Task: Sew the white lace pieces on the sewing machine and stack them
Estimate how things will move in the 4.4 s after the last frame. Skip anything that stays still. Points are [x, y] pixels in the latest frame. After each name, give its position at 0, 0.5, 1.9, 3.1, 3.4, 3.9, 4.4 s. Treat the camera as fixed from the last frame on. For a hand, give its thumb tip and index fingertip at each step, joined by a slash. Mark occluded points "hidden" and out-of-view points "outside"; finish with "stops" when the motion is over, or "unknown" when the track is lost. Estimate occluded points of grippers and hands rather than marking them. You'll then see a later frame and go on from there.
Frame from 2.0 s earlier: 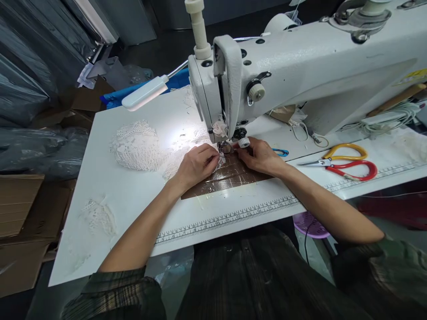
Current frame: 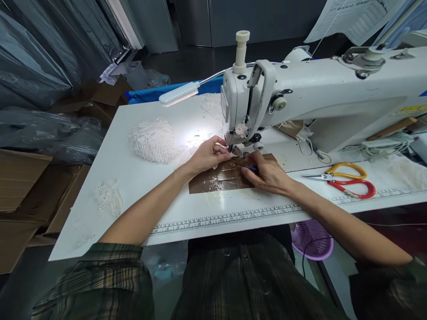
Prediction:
white lace piece: [197, 146] [196, 145] [207, 149] [207, 147] [207, 147] [205, 145] [208, 144]
blue thread snips: [251, 168] hidden [289, 167] [287, 144] stops
left hand: [232, 159]/[226, 150] [225, 158]/[221, 148] [242, 174]/[244, 173] [220, 167]/[222, 165] [222, 166]/[223, 164] [229, 160]/[228, 161] [225, 154]/[225, 158]
right hand: [243, 170]/[244, 166] [232, 157]/[238, 156] [282, 172]/[288, 170] [261, 170]/[250, 175] [247, 173]/[235, 168] [252, 171]/[241, 170] [249, 167]/[239, 165]

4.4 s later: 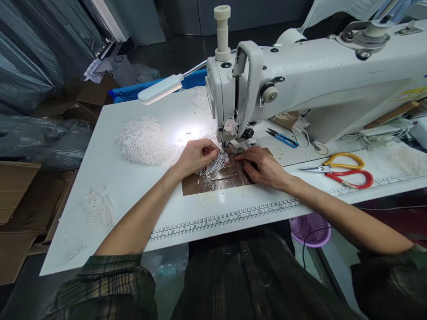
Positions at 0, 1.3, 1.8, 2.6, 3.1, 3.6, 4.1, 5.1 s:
white lace piece: [199, 142] [224, 145] [232, 151] [197, 144] [197, 142] [196, 143] [195, 143] [189, 144]
left hand: [218, 152]/[218, 156] [223, 158]/[222, 156] [230, 158]/[225, 154] [223, 159]/[223, 160] [221, 158]/[221, 160] [222, 158]/[221, 162] [220, 158]/[223, 162] [222, 166]/[223, 164]
right hand: [244, 164]/[233, 163] [376, 163]/[365, 169] unknown

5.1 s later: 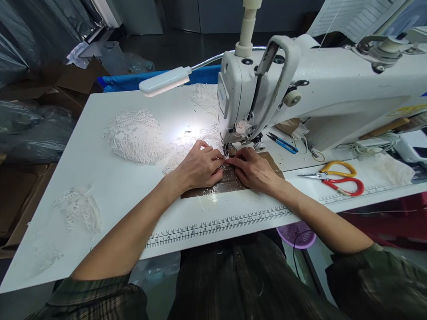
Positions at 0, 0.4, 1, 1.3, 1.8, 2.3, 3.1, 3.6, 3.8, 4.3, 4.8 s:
white lace piece: [192, 143] [191, 142] [192, 140] [194, 138] [194, 135] [207, 131] [208, 137] stops
white lace piece: [135, 137] [135, 137] [135, 137] [135, 137] [135, 137] [135, 137] [213, 190] [212, 189] [224, 193] [202, 185] [205, 193]
left hand: [224, 168]/[224, 166] [223, 168]/[222, 165] [222, 168]/[222, 160] [224, 168]/[223, 155] [223, 158]/[219, 151] [213, 147]/[213, 145] [217, 195]/[216, 190] [215, 174]/[213, 176] [236, 190]/[234, 190] [195, 170]/[192, 161] [219, 181]/[223, 182]
right hand: [235, 167]/[226, 162] [236, 167]/[227, 165] [238, 166]/[227, 162] [243, 151]/[242, 161] [253, 162]/[247, 155] [253, 168]/[244, 157] [251, 170]/[242, 163] [252, 169]/[242, 164] [248, 186]/[235, 166] [235, 180]/[223, 166] [229, 186]/[225, 182]

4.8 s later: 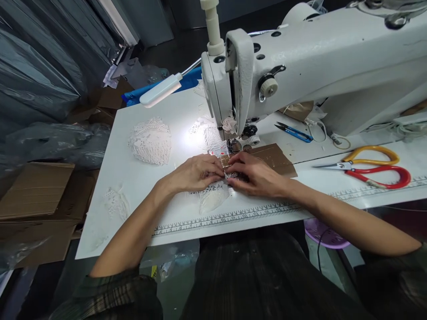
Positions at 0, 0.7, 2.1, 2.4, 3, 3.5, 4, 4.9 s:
white lace piece: [209, 134] [209, 134] [203, 126] [202, 120] [209, 123] stops
white lace piece: [213, 188] [212, 177] [212, 173] [213, 171] [213, 166] [217, 161] stops
left hand: [221, 177]/[226, 178] [219, 165]/[222, 165] [217, 137]/[220, 139] [216, 136]/[220, 138] [226, 178]/[225, 178] [224, 178]/[224, 179] [226, 177]/[227, 177] [222, 175]/[226, 175]
right hand: [231, 181]/[228, 178] [241, 164]/[238, 165] [233, 177]/[224, 171] [239, 171]/[223, 165] [235, 164]/[226, 161] [240, 166]/[228, 162] [241, 165]/[229, 158] [246, 163]/[233, 162]

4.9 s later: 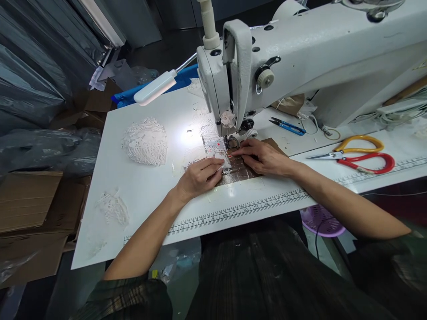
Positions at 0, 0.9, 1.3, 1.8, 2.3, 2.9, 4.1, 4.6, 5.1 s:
left hand: [221, 171]/[225, 171] [222, 173]/[226, 174] [222, 173]/[227, 172] [225, 175]/[228, 172] [226, 172]/[228, 158] [222, 165]/[224, 158] [225, 162]/[227, 151] stops
right hand: [244, 158]/[231, 158] [244, 167]/[227, 167] [244, 163]/[227, 159] [241, 170]/[227, 171] [241, 170]/[227, 169] [242, 169]/[227, 171] [240, 165]/[226, 163] stops

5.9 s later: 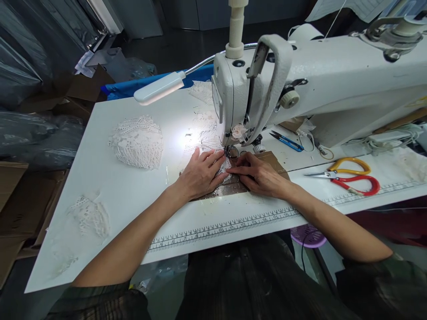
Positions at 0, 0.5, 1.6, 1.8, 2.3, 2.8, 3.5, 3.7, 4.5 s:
white lace piece: [218, 160] [218, 159] [216, 151] [215, 151] [214, 148] [213, 146] [213, 145] [213, 143] [213, 147]
left hand: [227, 175]/[226, 161] [227, 175]/[228, 160] [226, 174]/[228, 165] [225, 174]/[228, 167] [225, 172]/[228, 163] [226, 168]/[226, 155] [225, 171]/[226, 167] [223, 160]/[223, 162] [226, 168]/[227, 168]
right hand: [240, 176]/[226, 174] [240, 175]/[226, 174] [241, 175]/[227, 175] [241, 176]/[226, 174] [239, 174]/[225, 169] [243, 165]/[231, 159] [242, 169]/[235, 166] [242, 169]/[233, 164] [251, 163]/[239, 160]

